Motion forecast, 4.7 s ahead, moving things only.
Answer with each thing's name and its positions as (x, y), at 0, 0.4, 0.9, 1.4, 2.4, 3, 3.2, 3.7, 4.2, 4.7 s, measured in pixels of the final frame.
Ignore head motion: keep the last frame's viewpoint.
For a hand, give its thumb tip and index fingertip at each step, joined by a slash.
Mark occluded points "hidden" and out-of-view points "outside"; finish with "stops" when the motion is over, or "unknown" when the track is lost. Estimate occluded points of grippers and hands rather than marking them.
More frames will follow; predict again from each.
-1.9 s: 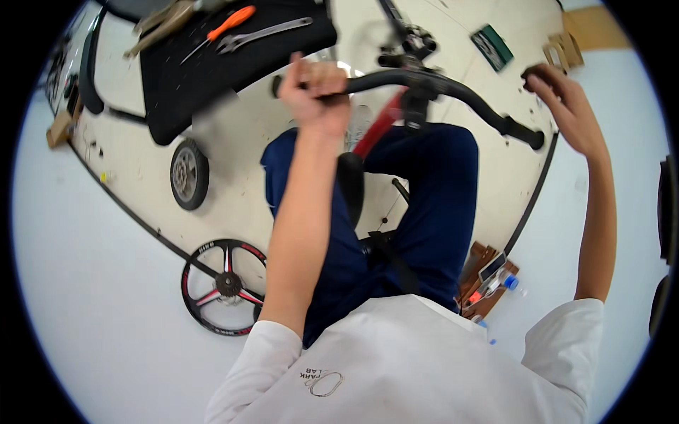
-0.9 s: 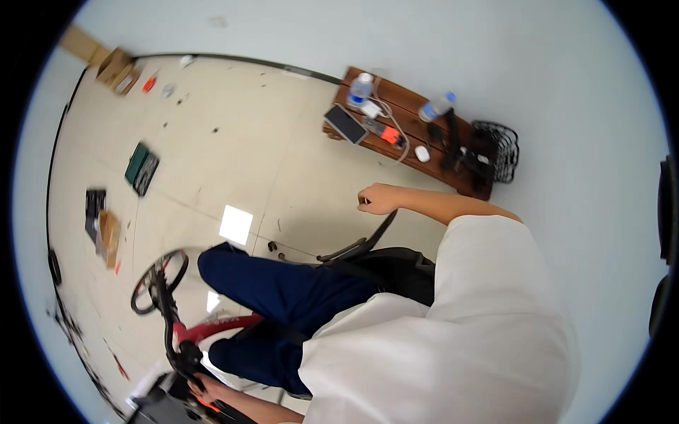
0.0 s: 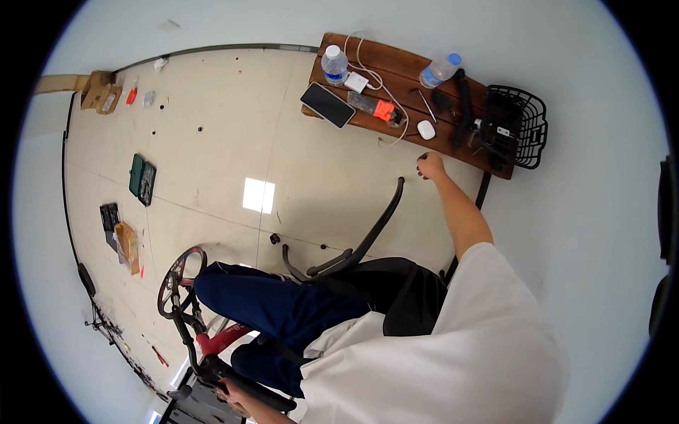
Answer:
small red bicycle with black handlebar: (208, 343) (221, 336) (203, 338) (200, 334) (220, 357) (215, 340) (218, 343) (215, 352) (206, 359) (198, 341)
long dark hex key: hidden hidden hidden hidden hidden hidden hidden hidden (182, 273) (195, 333)
left hand: (217, 393)/(216, 394) (228, 386)/(224, 385) (226, 358)/(234, 359) (212, 358)/(220, 358) (213, 357)/(219, 357) (231, 377)/(243, 378) (234, 381)/(245, 381) (235, 380)/(245, 380) (220, 376)/(227, 376) (220, 372)/(229, 372)
right hand: (419, 160)/(418, 162) (366, 166)/(369, 169) (181, 190)/(194, 186) (187, 306)/(165, 292) (176, 382)/(173, 370) (350, 262)/(350, 248) (357, 256)/(355, 243) (332, 251)/(332, 239) (174, 279)/(172, 270) (186, 331)/(181, 328)

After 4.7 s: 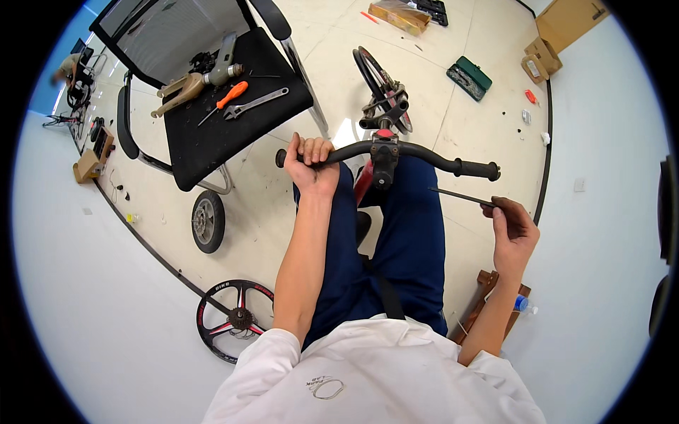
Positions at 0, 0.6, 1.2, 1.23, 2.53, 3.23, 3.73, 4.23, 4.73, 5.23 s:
small red bicycle with black handlebar: (383, 137) (379, 131) (369, 120) (369, 119) hidden (363, 125) (376, 116) (373, 112) (366, 115) (340, 112)
long dark hex key: (466, 197) (423, 191) (416, 184) (417, 183) (399, 163) (405, 175) (418, 175) (416, 172) (428, 148) (401, 151)
left hand: (295, 133)/(299, 154) (296, 100)/(301, 121) (300, 124)/(306, 142) (299, 124)/(306, 142) unknown
right hand: (495, 210)/(494, 200) (456, 201)/(455, 194) (455, 200)/(452, 188) (460, 195)/(455, 185) (400, 162)/(406, 170) (400, 156)/(402, 161) (431, 144)/(425, 151) (434, 138)/(424, 147) (420, 142)/(427, 152) (403, 137)/(401, 153)

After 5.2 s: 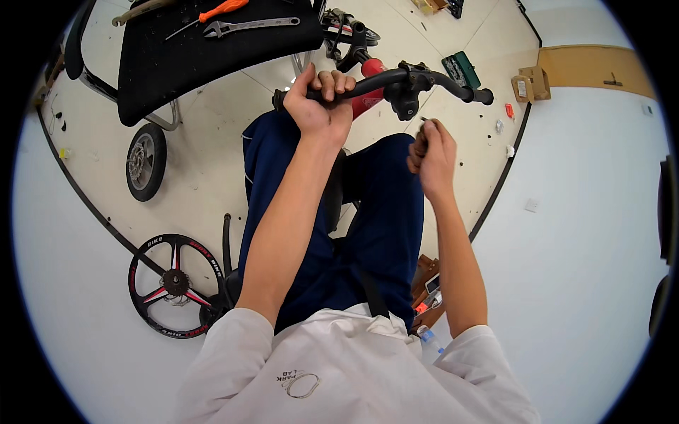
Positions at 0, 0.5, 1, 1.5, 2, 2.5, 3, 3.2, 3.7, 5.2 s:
small red bicycle with black handlebar: (373, 70) (367, 69) (367, 69) (362, 69) (364, 69) (360, 67) (361, 65) (361, 63) (364, 60) (345, 93)
long dark hex key: (421, 136) (392, 139) (411, 125) (387, 150) (400, 132) (395, 120) (397, 116) (396, 113) (397, 109) (360, 142)
left hand: (310, 66)/(313, 88) (306, 65)/(309, 88) (304, 65)/(304, 87) (301, 67)/(303, 88) (301, 69)/(303, 90) (289, 66)/(289, 89) (290, 69)/(289, 90) (289, 69)/(287, 89) (292, 59)/(290, 81) (256, 46)/(246, 68)
right hand: (429, 122)/(421, 139) (409, 113)/(397, 128) (407, 112)/(406, 126) (403, 111)/(391, 125) (402, 109)/(395, 121) (391, 116)/(400, 115) (391, 115)/(403, 114) (391, 115)/(403, 113) (395, 113)/(407, 109) (360, 136)/(397, 164)

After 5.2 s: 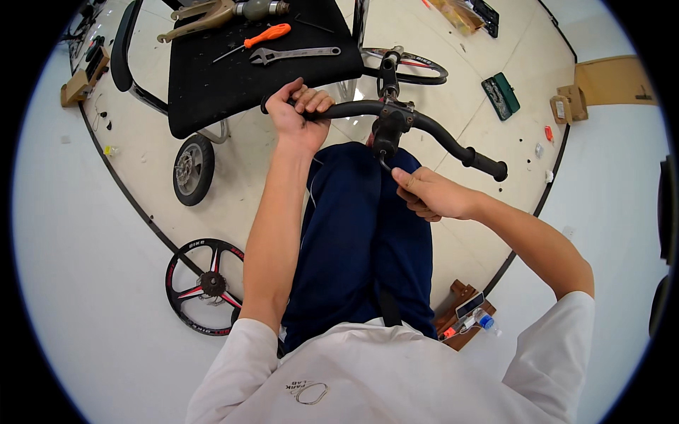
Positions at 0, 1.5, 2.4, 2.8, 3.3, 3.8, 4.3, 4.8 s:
small red bicycle with black handlebar: (382, 125) (392, 113) (410, 106) (422, 107) (421, 114) (420, 116) (421, 120) (422, 130)
long dark hex key: (394, 173) (408, 178) (395, 176) (398, 176) (434, 177) (463, 178) (446, 207) (470, 194)
left hand: (298, 79)/(291, 100) (318, 69)/(308, 92) (288, 95)/(293, 107) (419, 98)/(397, 83) (407, 181)/(412, 156) (390, 142)/(374, 124) (365, 51)/(360, 71) (313, 103)/(309, 133)
right hand: (393, 168)/(427, 194) (408, 190)/(450, 187) (396, 186)/(430, 184) (398, 182)/(430, 182) (433, 185)/(443, 178) (448, 179)/(450, 190) (430, 212)/(442, 205) (466, 211)/(478, 201)

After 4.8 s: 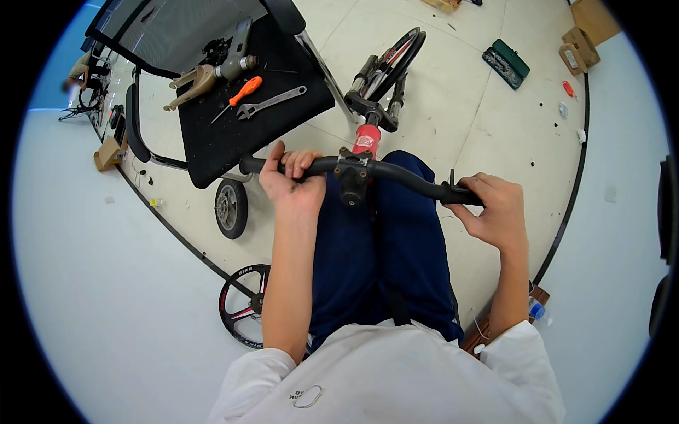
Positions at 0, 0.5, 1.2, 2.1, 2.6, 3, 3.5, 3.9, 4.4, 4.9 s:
small red bicycle with black handlebar: (367, 139) (364, 134) (366, 138) (381, 140) (380, 140) (383, 142) (380, 140) (382, 133) stops
long dark hex key: (453, 184) (447, 169) (443, 194) (470, 156) (515, 223) (414, 220) (414, 206) (425, 197) (427, 196) (435, 189)
left hand: (279, 143)/(281, 169) (267, 167)/(273, 191) (272, 139)/(274, 163) (326, 219)/(328, 224) (371, 195)/(361, 182) (385, 197)/(376, 194) (388, 185)/(377, 191) (397, 182)/(395, 183) (406, 184)/(401, 196) (412, 183)/(399, 200)
right hand: (452, 204)/(464, 191) (455, 185)/(461, 165) (441, 212)/(452, 199) (476, 154)/(472, 130) (475, 194)/(478, 187) (417, 220)/(410, 234) (415, 202)/(410, 218) (421, 194)/(418, 208) (433, 188)/(419, 205) (437, 183)/(431, 191)

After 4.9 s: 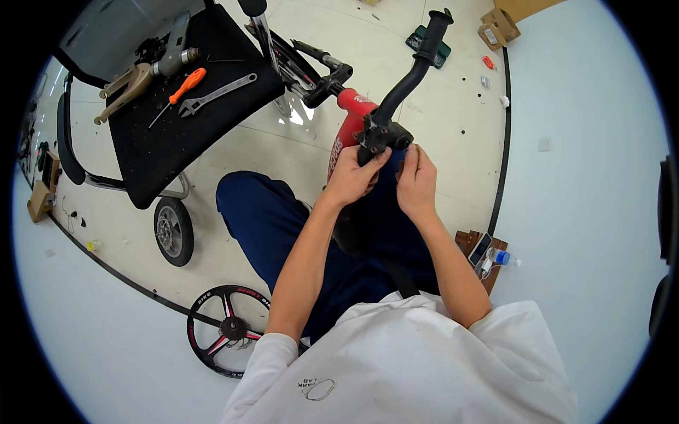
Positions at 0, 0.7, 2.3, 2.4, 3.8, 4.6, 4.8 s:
small red bicycle with black handlebar: (355, 105) (338, 106) (345, 100) (344, 100) (335, 95) (330, 109) (336, 120)
long dark hex key: (407, 155) (396, 142) (402, 141) (401, 141) (387, 149) (372, 161) (381, 160)
left hand: (389, 150)/(376, 170) (370, 144)/(357, 171) (375, 139)/(367, 160) (374, 139)/(366, 161) (339, 141)/(349, 171) (301, 160)/(336, 182) (309, 159)/(339, 180)
right hand: (410, 148)/(402, 158) (392, 147)/(396, 147) (392, 144)/(401, 153) (392, 144)/(402, 153) (379, 155)/(384, 173) (376, 163)/(381, 189) (378, 171)/(389, 194)

